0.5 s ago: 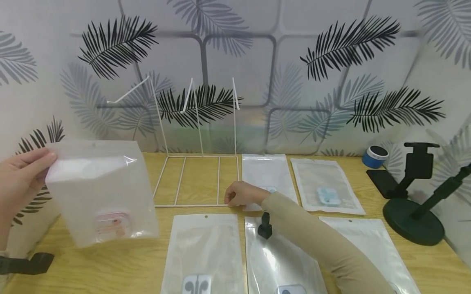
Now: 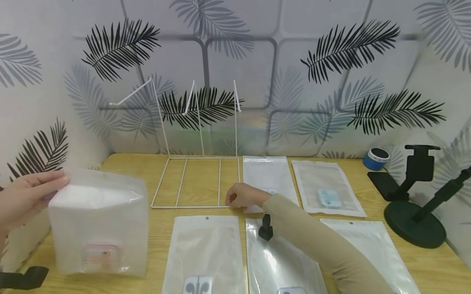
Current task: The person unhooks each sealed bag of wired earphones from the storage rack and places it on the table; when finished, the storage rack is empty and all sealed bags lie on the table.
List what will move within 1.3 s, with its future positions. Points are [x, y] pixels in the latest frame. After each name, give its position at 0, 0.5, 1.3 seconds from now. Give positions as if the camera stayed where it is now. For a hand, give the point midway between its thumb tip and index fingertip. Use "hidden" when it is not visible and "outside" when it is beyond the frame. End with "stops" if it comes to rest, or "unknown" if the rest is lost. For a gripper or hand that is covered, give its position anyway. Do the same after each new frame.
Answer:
sealed bag with pink earphones: [100, 223] [111, 237] [125, 256]

